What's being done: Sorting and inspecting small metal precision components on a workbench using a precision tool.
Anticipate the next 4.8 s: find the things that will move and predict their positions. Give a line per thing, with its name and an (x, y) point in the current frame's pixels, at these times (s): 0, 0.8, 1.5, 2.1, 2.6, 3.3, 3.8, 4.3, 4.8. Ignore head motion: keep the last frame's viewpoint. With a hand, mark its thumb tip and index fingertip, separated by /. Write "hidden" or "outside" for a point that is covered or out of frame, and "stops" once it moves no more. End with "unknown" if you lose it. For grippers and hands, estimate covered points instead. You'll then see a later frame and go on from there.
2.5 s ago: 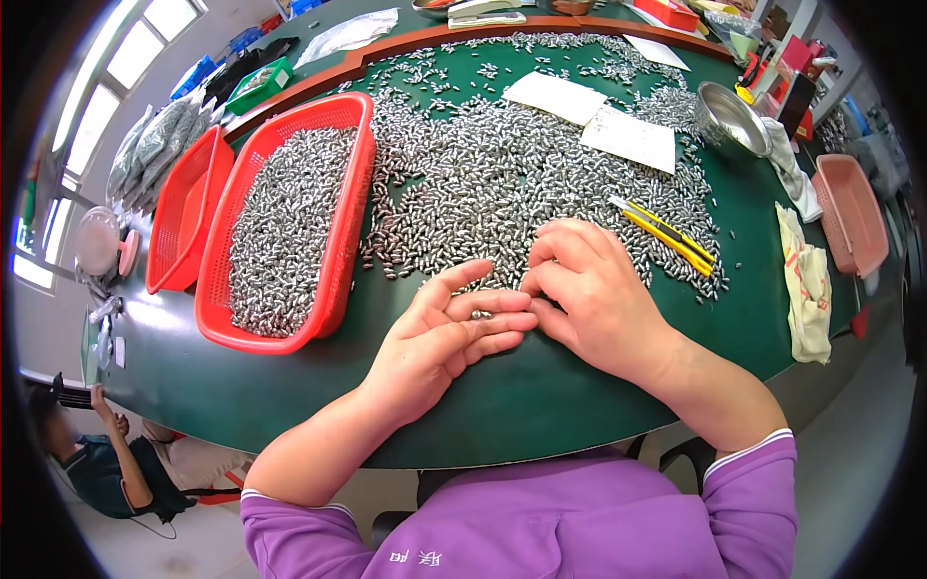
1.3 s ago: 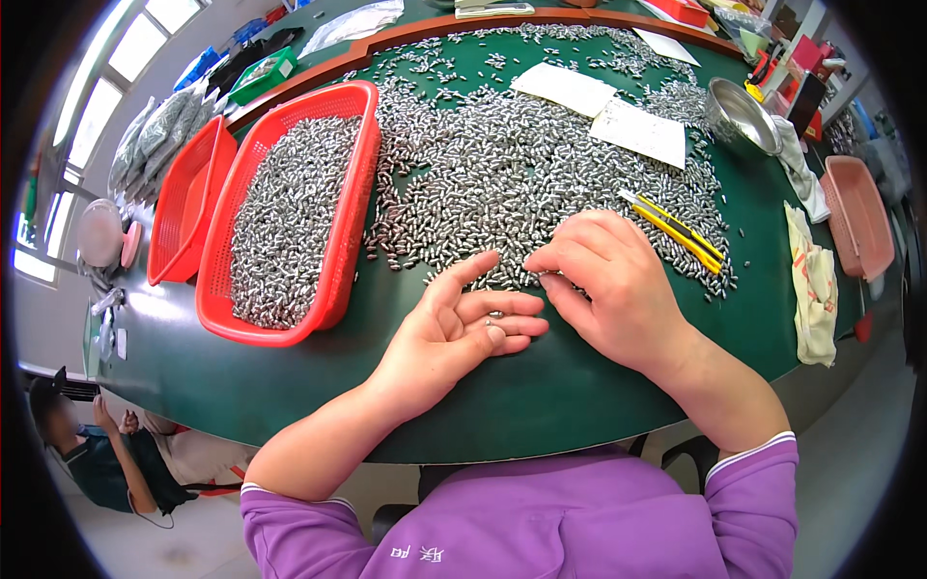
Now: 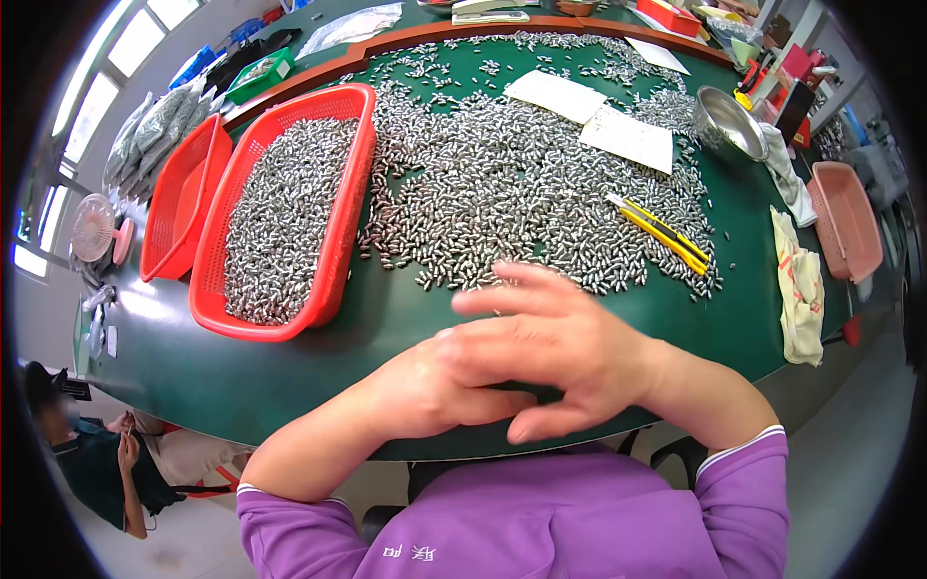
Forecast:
handful of small silver metal pellets: hidden hidden hidden (500, 315) (492, 314) (479, 302) hidden hidden hidden
left hand: (496, 401)/(532, 387) (451, 323)/(437, 348) (441, 277)/(454, 264) (486, 316)/(493, 316) (485, 314)/(495, 315) (467, 298)/(488, 293) (468, 301)/(485, 294) (473, 304)/(484, 298) (481, 313)/(494, 303)
right hand: (507, 421)/(467, 335) (547, 255)/(541, 207) (528, 299)/(532, 288) (515, 318)/(497, 290) (525, 305)/(512, 290) (529, 297)/(522, 285) (525, 303)/(526, 287) (527, 295)/(529, 282) (514, 312)/(509, 293)

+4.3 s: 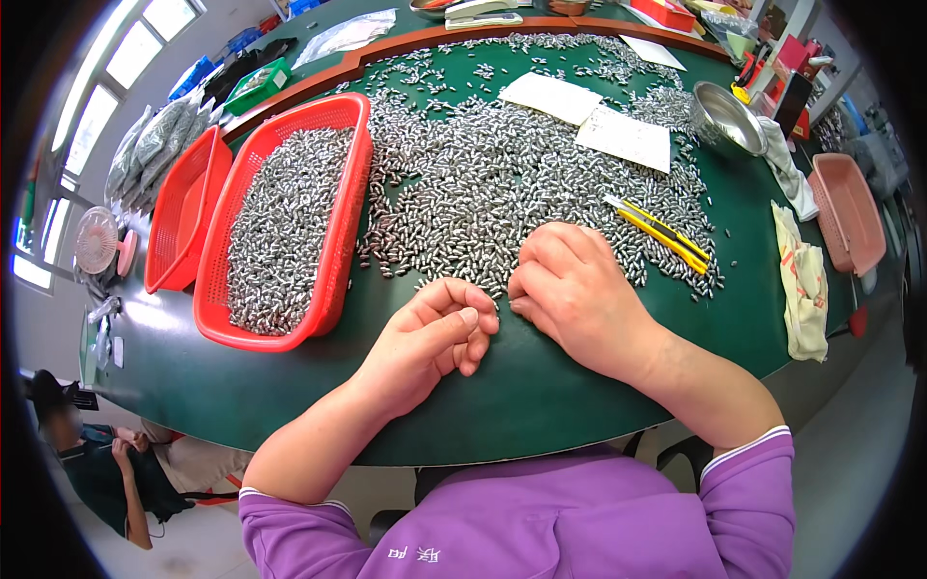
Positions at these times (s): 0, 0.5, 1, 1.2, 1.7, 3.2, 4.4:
left hand: (470, 311)/(481, 304) (479, 320)/(492, 310) (485, 321)/(493, 327) (480, 314)/(492, 320) (476, 312)/(489, 306) (487, 325)/(496, 331) (489, 326)/(491, 324)
right hand: (525, 299)/(526, 287) (511, 318)/(505, 300) (517, 314)/(500, 294) (523, 313)/(506, 305) (543, 285)/(538, 276) (517, 316)/(512, 302) (518, 317)/(529, 306)

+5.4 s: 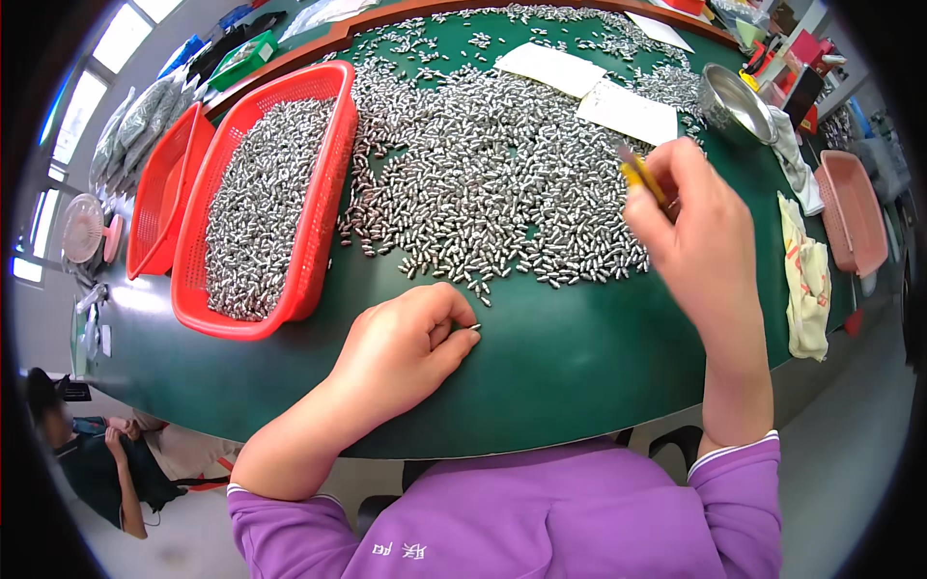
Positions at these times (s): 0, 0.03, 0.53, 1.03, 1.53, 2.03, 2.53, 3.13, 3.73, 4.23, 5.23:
yellow utility knife: (649, 185) (630, 204) (538, 340) (535, 341) (538, 339) (563, 281) (638, 226) stops
handful of small silver metal pellets: (475, 327) (474, 327) (477, 333) (477, 333) (477, 335) (474, 331) (414, 309) (414, 260) (424, 306) (467, 301) (471, 300)
left hand: (467, 340)/(456, 326) (467, 341)/(456, 327) (469, 346)/(460, 333) (466, 345)/(455, 337) (467, 346)/(453, 342) (463, 344)/(452, 337) (451, 308)/(448, 299) (403, 259)/(406, 264) (431, 275)/(437, 284) (458, 301)/(468, 295) (463, 299)/(482, 304)
right hand: (632, 201)/(650, 190) (618, 219)/(633, 201) (535, 353)/(530, 331) (522, 351)/(516, 333) (521, 348)/(515, 335) (547, 281)/(533, 258) (557, 278)/(540, 271) (549, 280)/(524, 270) (523, 309)/(507, 302) (514, 304)/(519, 287) (516, 297)/(505, 283)

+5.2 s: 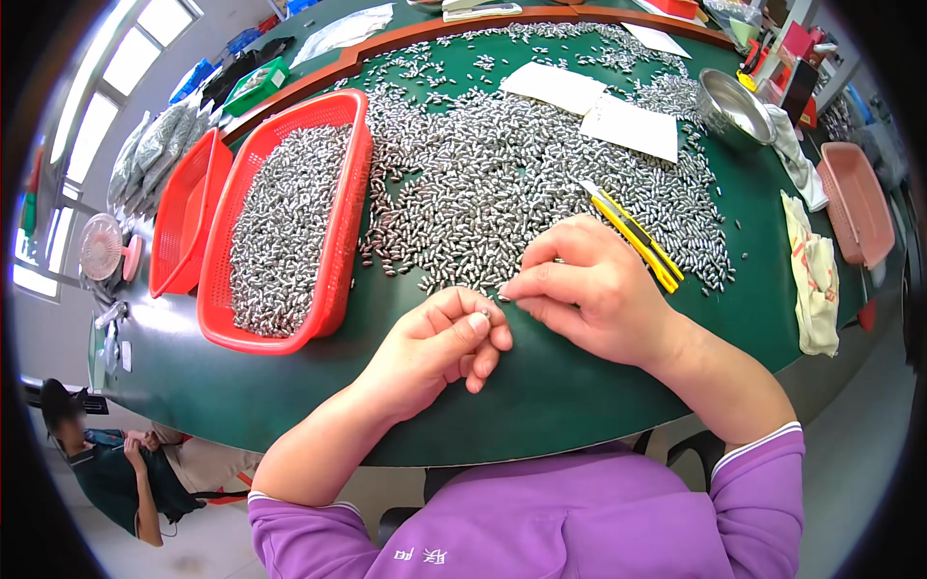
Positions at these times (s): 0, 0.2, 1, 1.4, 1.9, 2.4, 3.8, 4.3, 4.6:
handful of small silver metal pellets: (485, 313) (465, 313) (503, 324) (495, 323) (494, 319) hidden hidden (469, 314) (472, 324)
left hand: (478, 312)/(496, 315) (459, 300)/(479, 290) (493, 327)/(499, 329) (491, 323)/(499, 330) (489, 320)/(492, 325) (496, 334)/(494, 335) (459, 294)/(476, 284) (480, 314)/(490, 309) (494, 326)/(496, 325)
right hand: (527, 308)/(517, 295) (532, 304)/(518, 293) (515, 330)/(511, 315) (519, 323)/(508, 308) (521, 318)/(516, 303) (513, 332)/(519, 320) (527, 305)/(522, 293) (520, 312)/(508, 294) (515, 324)/(496, 291)

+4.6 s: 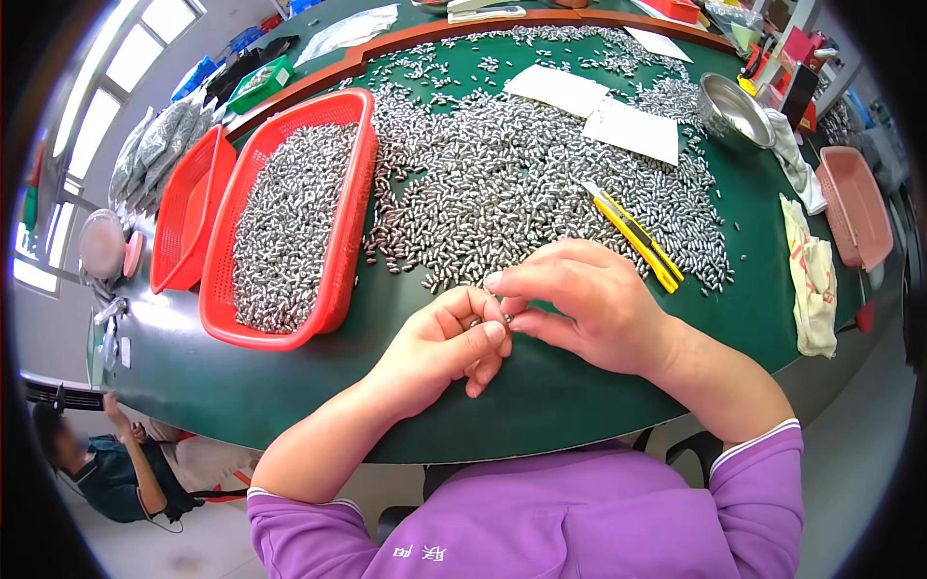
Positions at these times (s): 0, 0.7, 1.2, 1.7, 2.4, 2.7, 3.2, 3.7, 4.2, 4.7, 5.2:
yellow utility knife: (636, 236) (636, 236) (636, 236) (636, 236) (636, 236) (636, 236) (636, 236) (636, 236) (613, 219) (584, 279) (538, 342)
handful of small silver metal pellets: (475, 321) (484, 330) (453, 304) (462, 311) (504, 323) (491, 312) (492, 310) (468, 328) (451, 327) (494, 330) (493, 334)
left hand: (497, 323)/(498, 323) (480, 314)/(492, 314) (441, 294)/(463, 279) (455, 298)/(472, 288) (504, 321)/(503, 326) (487, 307)/(496, 317) (484, 306)/(497, 318) (460, 282)/(489, 314) (496, 331)/(485, 325) (484, 339)/(475, 328) (482, 341)/(477, 332)
right hand: (518, 322)/(500, 288) (520, 323)/(511, 306) (527, 311)/(511, 300) (527, 306)/(528, 293) (517, 323)/(509, 301) (521, 314)/(514, 299) (521, 312)/(514, 294) (523, 311)/(525, 298) (588, 229)/(592, 195) (574, 290)/(574, 254) (544, 353)/(544, 334)

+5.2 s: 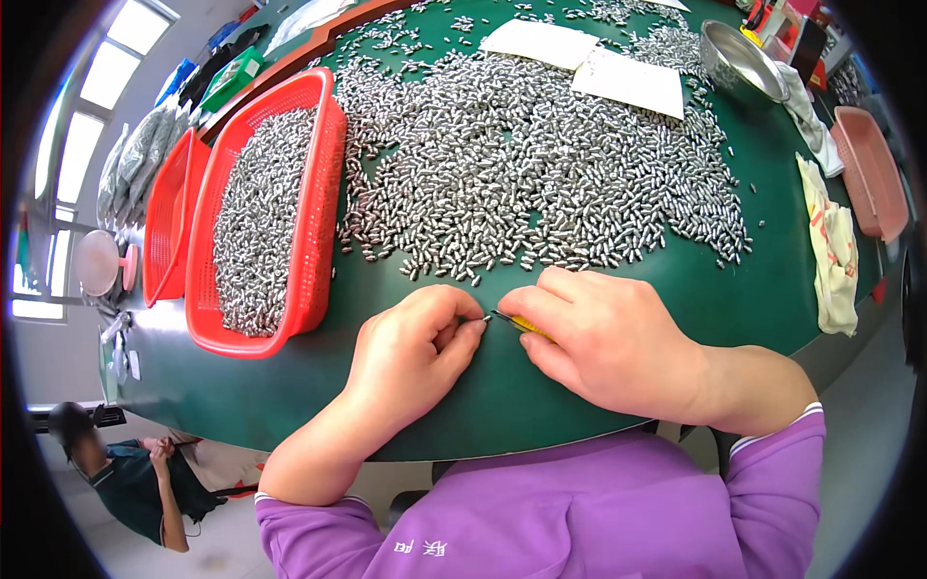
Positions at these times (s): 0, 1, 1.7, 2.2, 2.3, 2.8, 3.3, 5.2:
yellow utility knife: (533, 329) (529, 330) (519, 321) (566, 242) (596, 181) (633, 203) stops
handful of small silver metal pellets: (485, 318) (484, 315) (483, 311) (433, 316) (426, 304) (429, 300) (438, 296) (473, 291)
left hand: (474, 327)/(468, 318) (473, 326)/(463, 325) (473, 323)/(458, 323) (466, 314)/(457, 308) (454, 306)/(449, 297) (411, 259)/(435, 279) (419, 260)/(453, 274) (470, 289)/(490, 289)
right hand: (541, 338)/(540, 319) (536, 339)/(534, 322) (528, 326)/(519, 313) (552, 246)/(541, 220) (580, 194)/(570, 155) (520, 291)/(503, 278) (540, 294)/(534, 281) (539, 275)/(529, 265)

